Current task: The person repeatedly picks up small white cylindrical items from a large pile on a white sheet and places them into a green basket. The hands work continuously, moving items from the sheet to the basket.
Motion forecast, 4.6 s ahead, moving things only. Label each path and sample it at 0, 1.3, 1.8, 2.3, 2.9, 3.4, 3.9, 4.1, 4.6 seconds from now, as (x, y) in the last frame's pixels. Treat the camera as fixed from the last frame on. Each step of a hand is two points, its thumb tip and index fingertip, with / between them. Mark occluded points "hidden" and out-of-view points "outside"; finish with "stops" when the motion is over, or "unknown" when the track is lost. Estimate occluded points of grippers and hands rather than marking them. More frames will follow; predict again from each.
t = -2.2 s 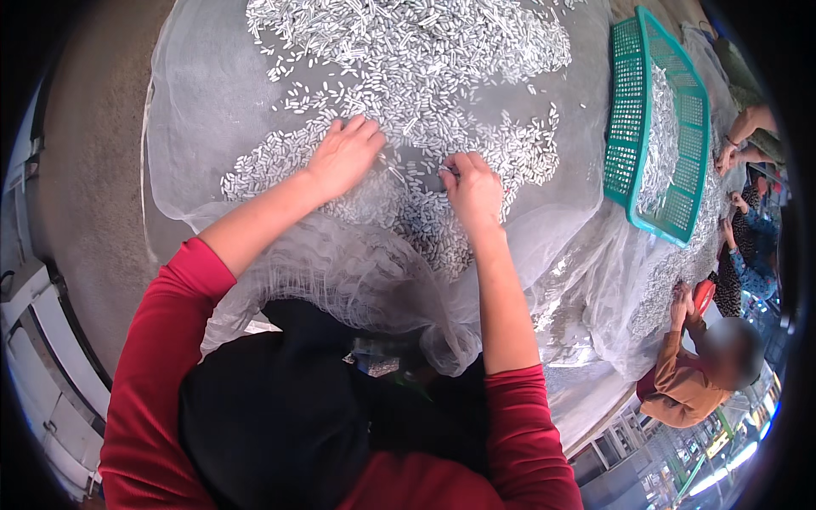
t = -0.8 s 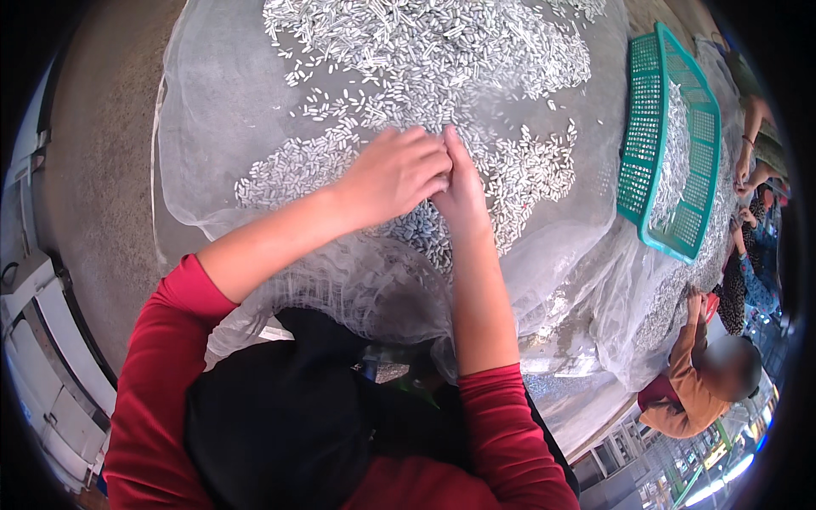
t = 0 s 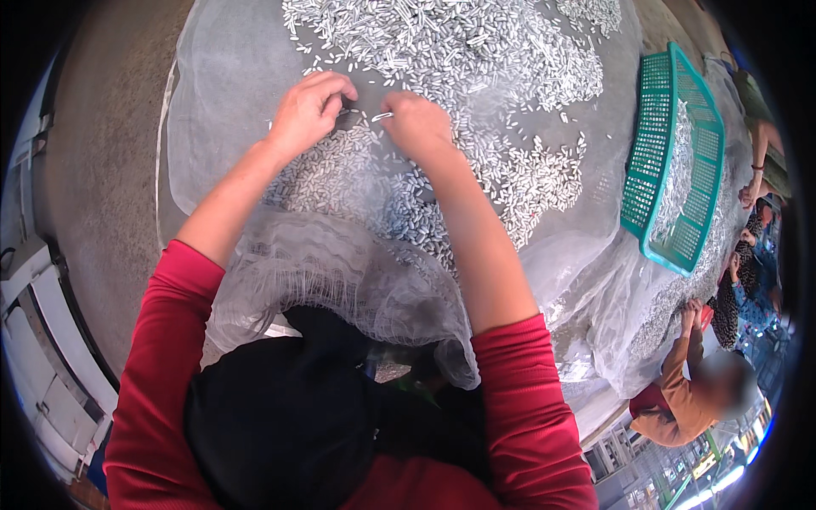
bunch of small white cylinders: (383, 116) (496, 158) (519, 199) (477, 198) (487, 226) (465, 206) (696, 234) hidden hidden
left hand: (332, 99)/(348, 94) (417, 166)/(429, 164) (417, 172)/(428, 167) (411, 171)/(423, 166) (392, 152)/(395, 148) (419, 175)/(422, 168) (456, 138)/(461, 130) (412, 94)/(419, 90) (383, 177)/(403, 184)
right hand: (387, 115)/(390, 108) (488, 161)/(494, 157) (504, 195)/(506, 192) (459, 199)/(467, 197) (490, 206)/(482, 200) (485, 172)/(453, 179) (718, 232)/(700, 226) (680, 184)/(694, 183) (450, 197)/(430, 179)

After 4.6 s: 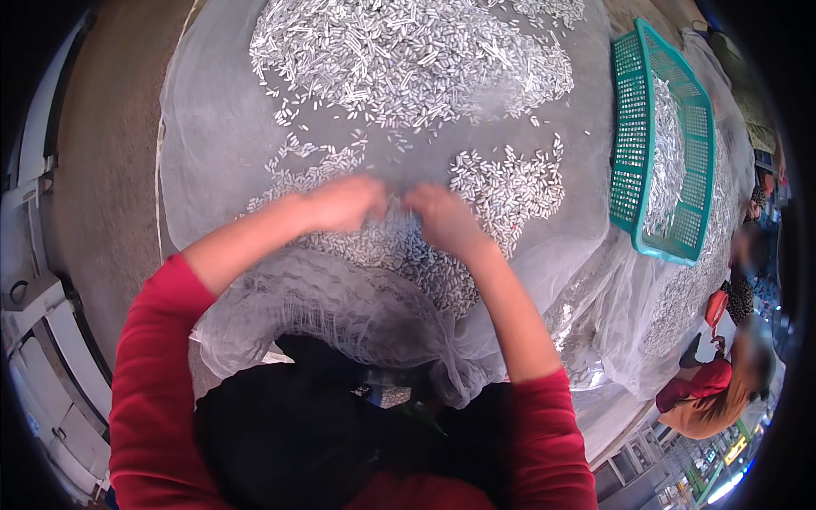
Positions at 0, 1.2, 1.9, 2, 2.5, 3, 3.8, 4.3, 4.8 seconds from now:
bunch of small white cylinders: hidden hidden (423, 111) (422, 111) (411, 85) (408, 87) (403, 90) hidden hidden
left hand: (358, 207)/(379, 212) (341, 128)/(355, 106) (343, 136)/(351, 124) (338, 138)/(345, 125) (309, 148)/(315, 138) (306, 149)/(312, 141) (300, 154)/(306, 146) (293, 155)/(301, 147) (290, 157)/(296, 148)
right hand: (428, 219)/(406, 204) (440, 150)/(444, 140) (411, 113)/(420, 107) (410, 114)/(417, 107) (405, 92)/(408, 78) (451, 83)/(440, 79) (391, 91)/(404, 87) (426, 94)/(427, 88) (412, 116)/(410, 101)

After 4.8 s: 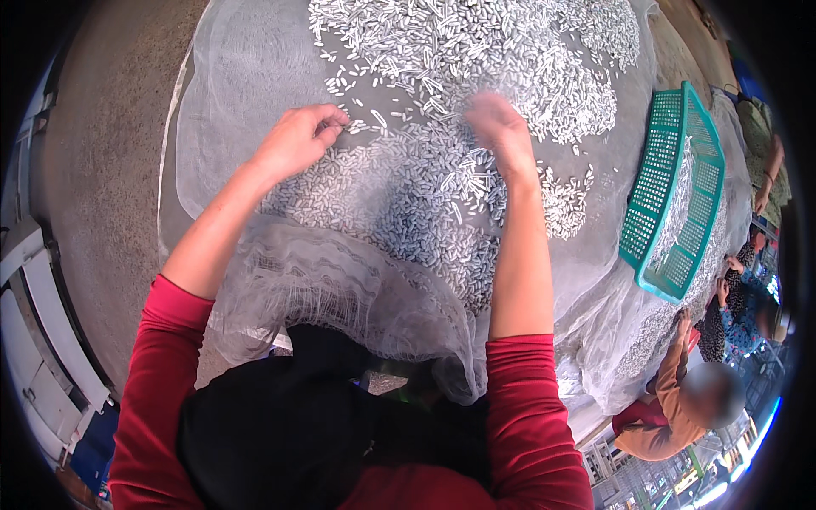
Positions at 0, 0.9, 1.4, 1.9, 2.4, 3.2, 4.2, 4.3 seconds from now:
left hand: (335, 129)/(341, 121) (345, 131)/(351, 123) (354, 136)/(360, 128) (356, 142)/(363, 134) (338, 148)/(344, 138) (358, 153)/(364, 145) (351, 158)/(358, 149) (351, 159)/(358, 149)
right hand: (471, 118)/(471, 102) (489, 148)/(491, 142) (470, 165)/(471, 155) (524, 156)/(524, 152) (641, 207)/(648, 200) (544, 196)/(547, 185) (482, 177)/(485, 171) (483, 177)/(486, 172)

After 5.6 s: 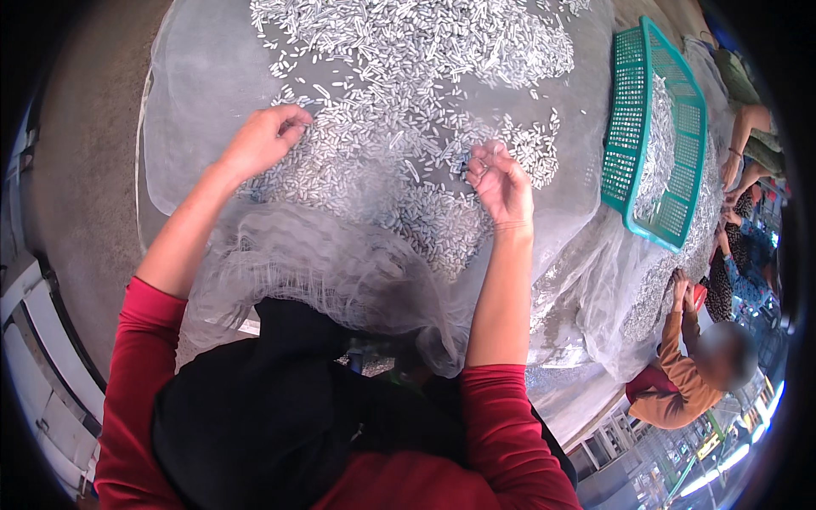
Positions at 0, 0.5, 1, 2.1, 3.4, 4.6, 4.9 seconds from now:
bunch of small white cylinders: (486, 172) (472, 171) (464, 165) (466, 171) hidden hidden hidden
left hand: (301, 129)/(308, 120) (300, 130)/(306, 121) (300, 132)/(306, 122) (305, 132)/(313, 122) (362, 88)/(366, 81) (319, 92)/(324, 82) (327, 93)/(327, 84)
right hand: (490, 148)/(486, 140) (462, 145)/(462, 144) (459, 146)/(459, 142) (451, 152)/(450, 151) (685, 181)/(693, 186) (392, 88)/(388, 76) (366, 93)/(370, 92)

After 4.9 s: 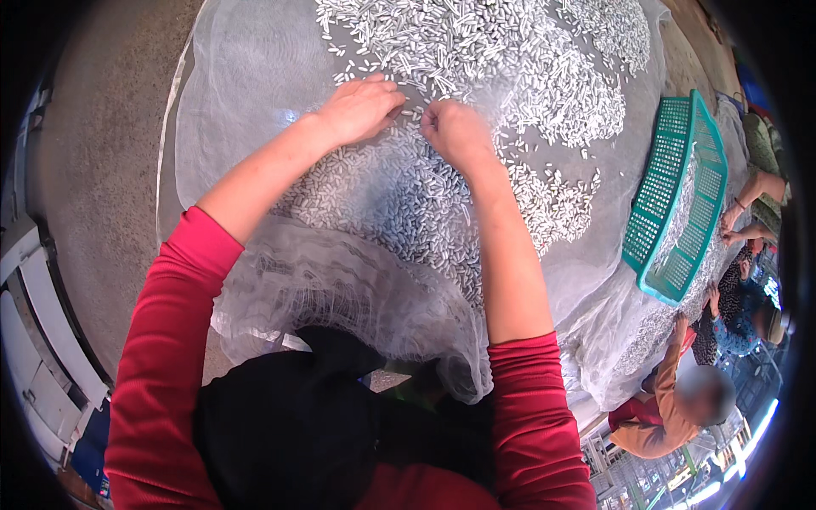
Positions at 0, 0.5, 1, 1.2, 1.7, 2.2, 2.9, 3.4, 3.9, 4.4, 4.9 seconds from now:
bunch of small white cylinders: hidden (373, 124) (372, 137) (374, 136) (392, 139) (393, 147) (415, 156) (401, 133) (421, 144) (502, 213) hidden
bunch of small white cylinders: hidden (446, 125) (455, 145) (459, 153) (468, 175) (471, 197) hidden hidden (472, 215) (501, 211) hidden
left hand: (390, 116)/(392, 107) (387, 128)/(398, 126) (387, 146)/(402, 130) (390, 147)/(403, 135) (401, 151)/(400, 143) (412, 162)/(404, 154) (428, 147)/(443, 146) (420, 115)/(426, 122) (444, 135)/(443, 140) (512, 202)/(523, 193) (366, 181)/(376, 173)
right hand: (428, 123)/(431, 121) (432, 129)/(438, 126) (424, 138)/(430, 134) (421, 139)/(426, 138) (445, 177)/(453, 172) (452, 203)/(452, 194) (432, 191)/(432, 187) (440, 196)/(440, 190) (463, 198)/(458, 191) (523, 175)/(505, 168) (501, 146)/(500, 143)

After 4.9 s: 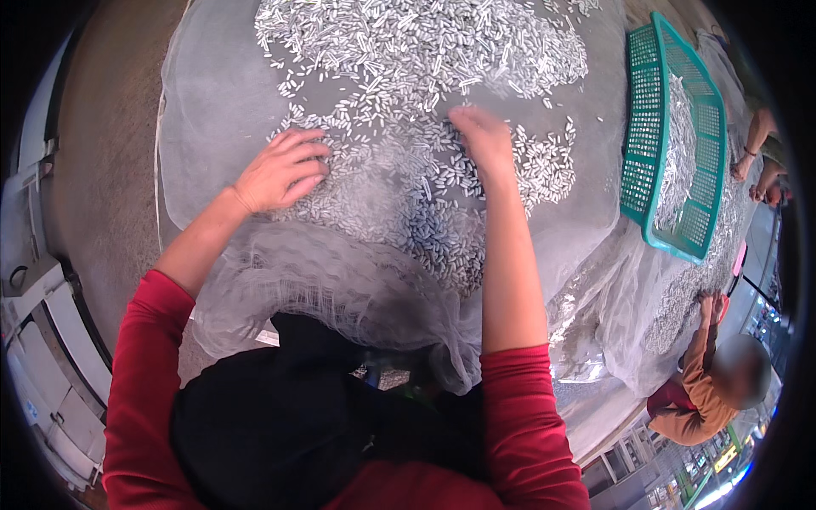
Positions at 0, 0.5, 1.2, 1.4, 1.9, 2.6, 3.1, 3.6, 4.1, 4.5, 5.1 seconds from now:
bunch of small white cylinders: hidden hidden hidden hidden hidden hidden hidden hidden (473, 167) (474, 172) (439, 142)
left hand: (319, 173)/(327, 164) (394, 128)/(423, 115) (412, 117)/(410, 105) (404, 118)/(402, 107) (388, 126)/(394, 115) (386, 128)/(387, 120) (427, 110)/(431, 101) (383, 107)/(390, 102) (389, 134)/(390, 127) (431, 139)/(430, 130) (402, 133)/(408, 125)
right hand: (451, 113)/(453, 113) (460, 124)/(464, 121) (445, 123)/(456, 124) (437, 123)/(448, 123) (443, 114)/(450, 109) (463, 115)/(474, 110) (468, 116)/(483, 114) (480, 115)/(490, 116) (488, 135)/(462, 139) (477, 129)/(457, 138) (426, 145)/(433, 142)

